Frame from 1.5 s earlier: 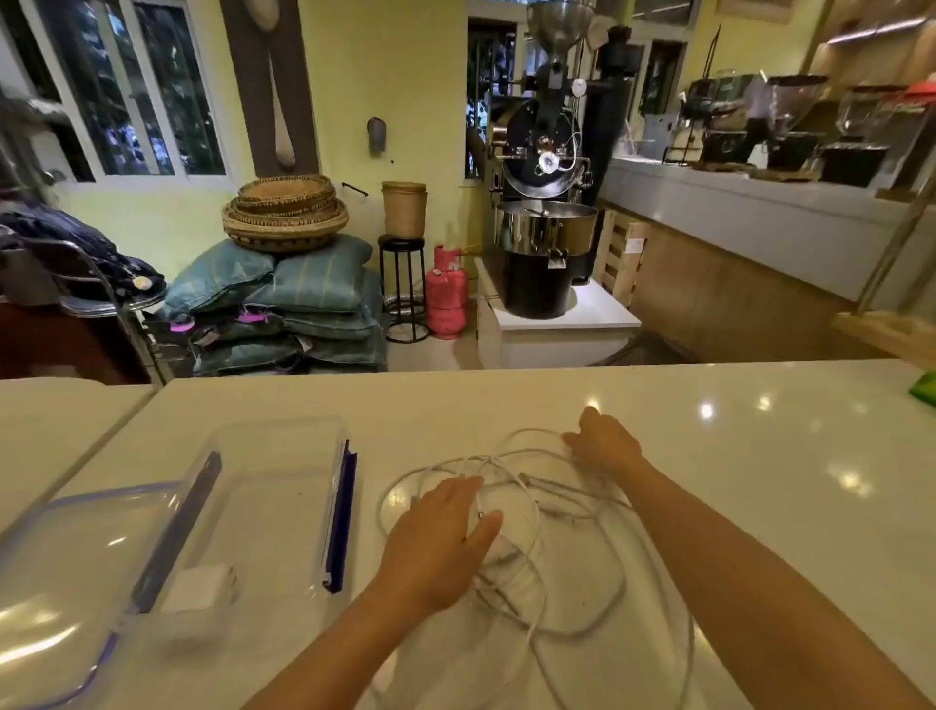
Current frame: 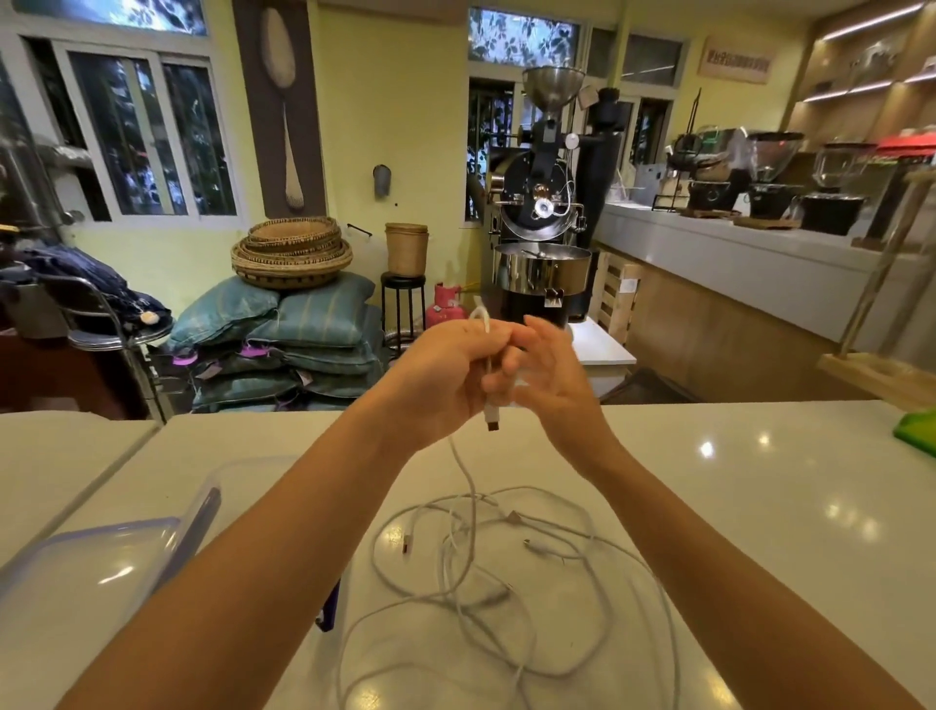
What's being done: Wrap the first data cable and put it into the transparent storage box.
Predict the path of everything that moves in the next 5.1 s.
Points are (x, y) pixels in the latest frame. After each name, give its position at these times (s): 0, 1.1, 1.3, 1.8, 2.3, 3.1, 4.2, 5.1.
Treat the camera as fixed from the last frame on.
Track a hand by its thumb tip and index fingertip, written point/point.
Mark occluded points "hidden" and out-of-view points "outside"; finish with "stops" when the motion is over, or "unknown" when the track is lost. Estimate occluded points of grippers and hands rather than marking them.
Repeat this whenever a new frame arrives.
white data cable: (484, 384) (455, 368) (441, 381) (484, 337) (494, 325) (464, 352) (431, 317) (455, 302)
left hand: (511, 330)/(545, 346) (415, 284)/(440, 308) (389, 252)/(415, 273) (472, 371)/(493, 408) (511, 277)/(521, 309) (475, 357)/(492, 405) (462, 311)/(464, 340) (479, 268)/(494, 307)
right hand: (489, 383)/(500, 328) (494, 373)/(511, 406) (497, 403)/(505, 423) (522, 274)/(532, 280) (451, 347)/(447, 377) (504, 271)/(510, 274) (461, 374)/(455, 397) (410, 407)/(399, 428)

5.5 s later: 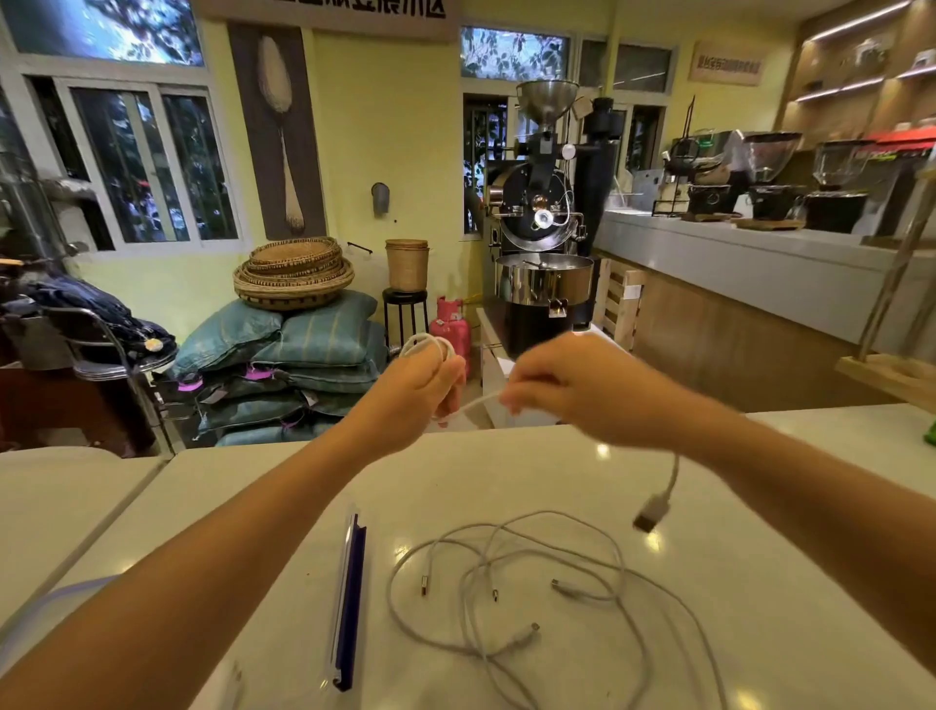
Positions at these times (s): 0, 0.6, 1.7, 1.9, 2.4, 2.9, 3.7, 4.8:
white data cable: (434, 366) (522, 360) (509, 424) (510, 427) (494, 436) (485, 437) (482, 440) (267, 500)
left hand: (460, 350)/(463, 390) (560, 355)/(561, 420) (532, 436)/(514, 459) (525, 417)/(511, 446) (483, 395)/(498, 421) (481, 394)/(496, 420) (475, 398)/(484, 426) (285, 461)/(281, 463)
right hand: (487, 381)/(489, 401) (494, 357)/(494, 376) (522, 388)/(527, 410) (520, 398)/(525, 423) (505, 389)/(518, 416) (489, 421)/(475, 431) (480, 413)/(502, 387) (283, 469)/(300, 480)

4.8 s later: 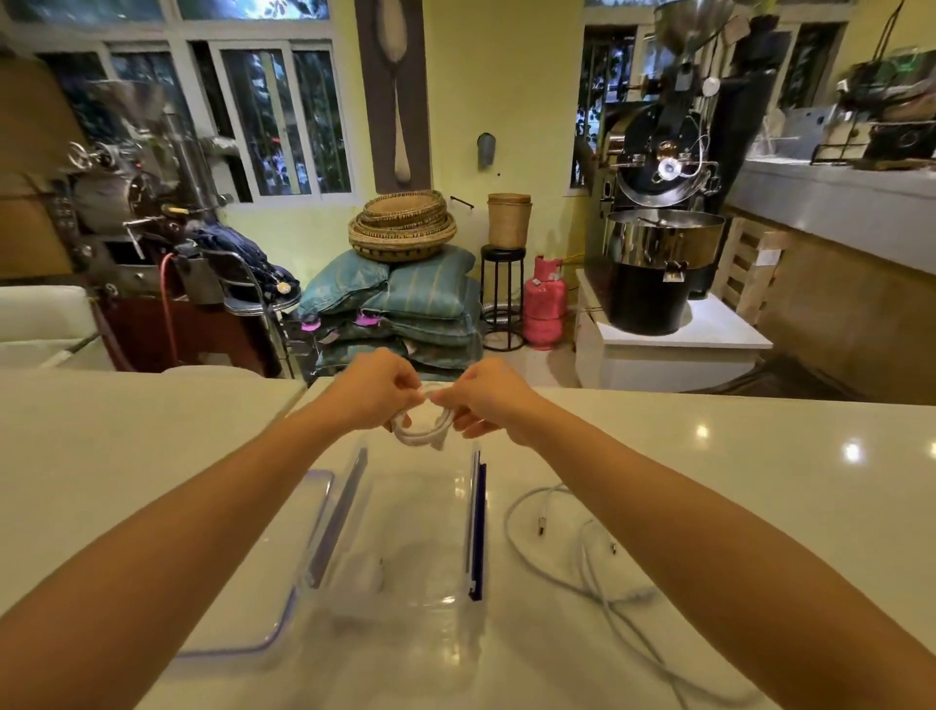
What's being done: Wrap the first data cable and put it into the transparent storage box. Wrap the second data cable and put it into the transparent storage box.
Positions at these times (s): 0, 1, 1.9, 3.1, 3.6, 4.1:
white data cable: (421, 422) (397, 486) (398, 489) (401, 493) (413, 492) (413, 492)
left hand: (427, 391)/(421, 394) (403, 455)/(397, 452) (398, 453)/(390, 462) (384, 452)/(395, 450) (451, 407)/(463, 401) (614, 465)/(609, 452)
right hand: (427, 398)/(443, 409) (413, 469)/(414, 473) (424, 472)/(425, 465) (420, 465)/(422, 455) (466, 418)/(473, 411) (676, 459)/(673, 442)

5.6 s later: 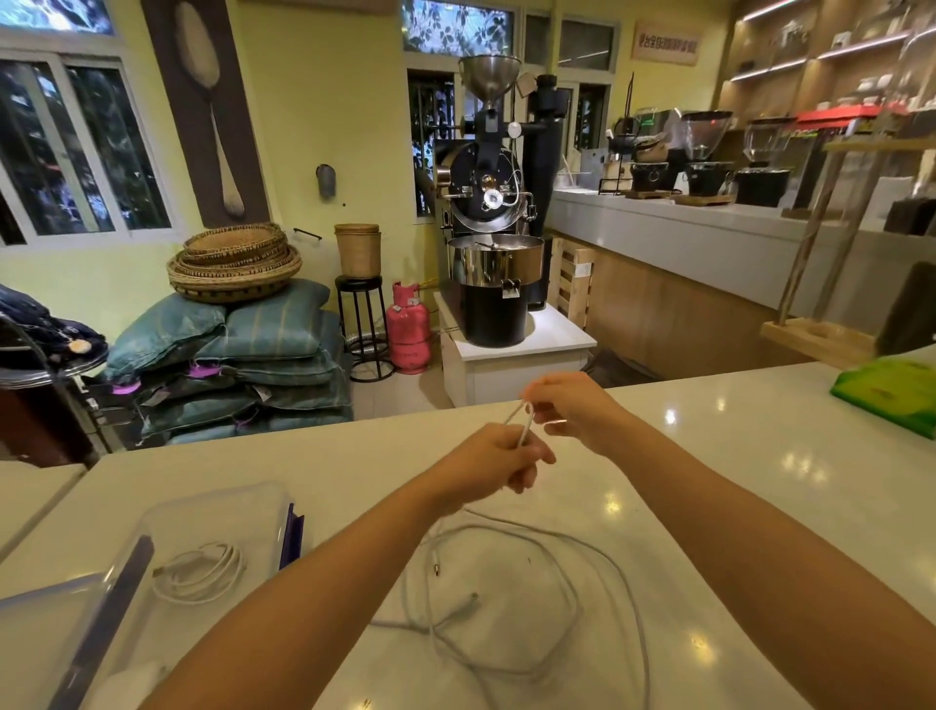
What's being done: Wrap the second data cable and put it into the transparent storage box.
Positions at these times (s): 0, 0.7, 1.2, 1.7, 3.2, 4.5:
light grey data cable: (519, 439) (421, 347) (348, 428) (393, 440) (445, 357) (404, 347)
left hand: (537, 447)/(554, 463) (464, 300)/(485, 322) (412, 271)/(428, 296) (377, 336)/(380, 367) (485, 292)/(483, 324) (427, 370)/(417, 406)
right hand: (517, 395)/(519, 402) (396, 422)/(400, 410) (359, 457)/(352, 457) (434, 430)/(434, 440) (419, 350)/(410, 351) (421, 288)/(427, 283)

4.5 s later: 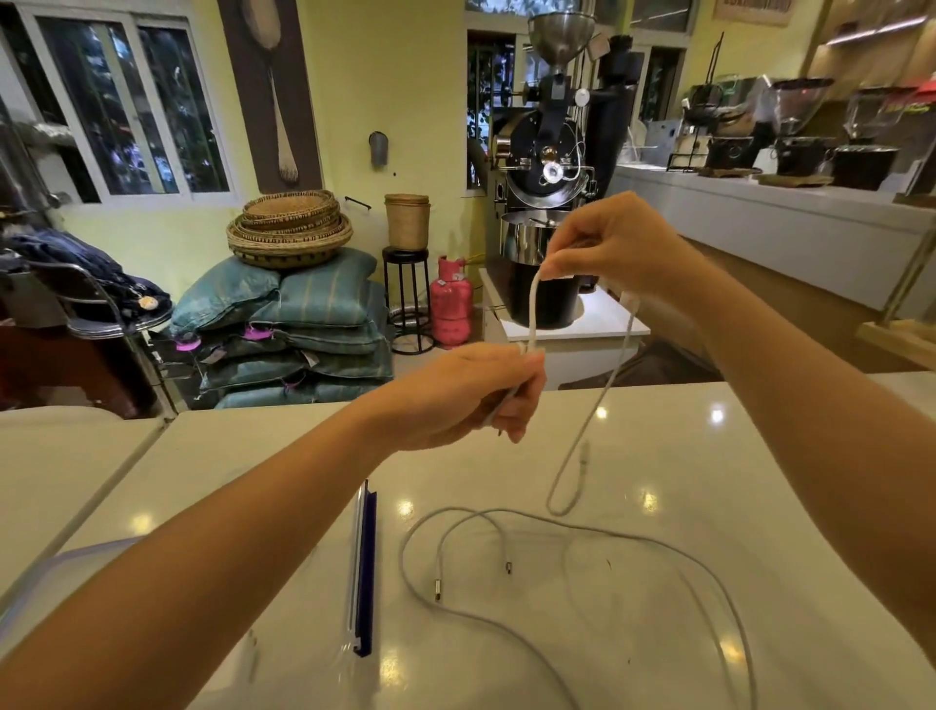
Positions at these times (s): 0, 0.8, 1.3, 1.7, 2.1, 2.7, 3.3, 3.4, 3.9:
light grey data cable: (529, 334) (467, 294) (482, 357) (487, 314) (453, 297) (455, 363) (490, 364) (480, 371) (449, 368)
left hand: (541, 358)/(534, 400) (489, 266)/(490, 305) (495, 350)/(493, 394) (506, 287)/(500, 332) (483, 255)/(480, 298) (463, 350)/(452, 388) (523, 335)/(504, 388) (515, 331)/(500, 382) (469, 285)/(472, 331)
right hand: (530, 266)/(534, 261) (445, 365)/(426, 375) (500, 344)/(509, 338) (510, 259)/(499, 281) (407, 378)/(386, 407) (548, 312)/(539, 319) (476, 315)/(471, 317) (469, 318)/(462, 328) (434, 403)/(428, 406)

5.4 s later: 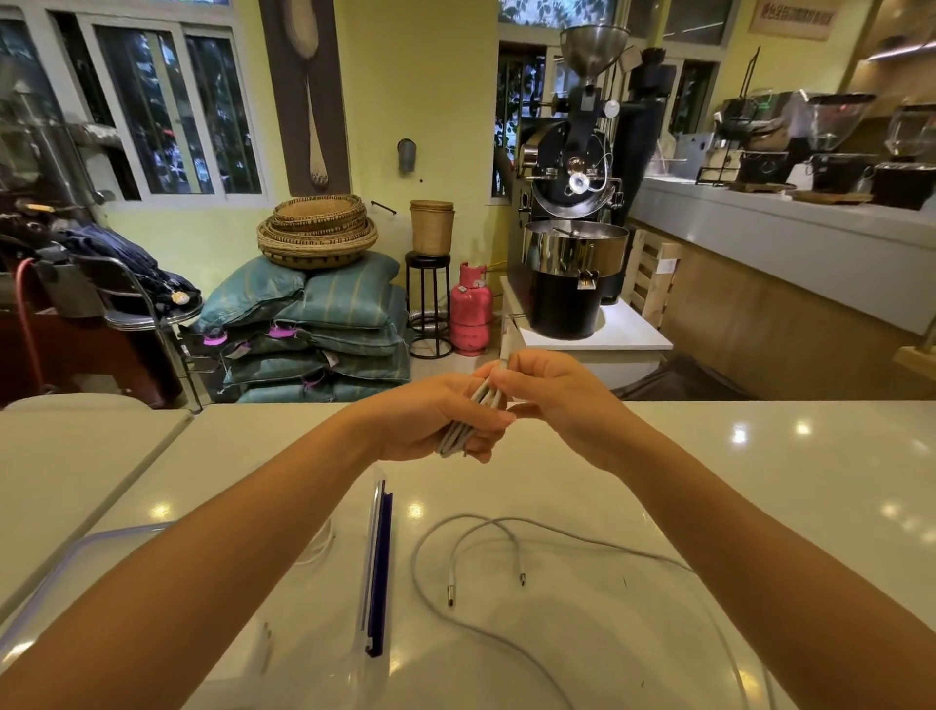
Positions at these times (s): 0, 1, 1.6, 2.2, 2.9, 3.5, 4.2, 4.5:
light grey data cable: (471, 414) (501, 378) (496, 399) (508, 394) (501, 409) (485, 420) (348, 462) (298, 503)
left hand: (514, 425)/(503, 418) (523, 385)/(511, 411) (496, 349)/(496, 387) (500, 339)/(522, 374) (492, 351)/(519, 381) (497, 362)/(501, 399) (366, 416)/(358, 440) (318, 463)/(309, 470)
right hand: (484, 367)/(474, 385) (501, 346)/(487, 374) (520, 335)/(518, 352) (509, 378)/(505, 375) (494, 382)/(493, 386) (488, 391)/(495, 373) (359, 412)/(365, 404) (315, 466)/(323, 457)

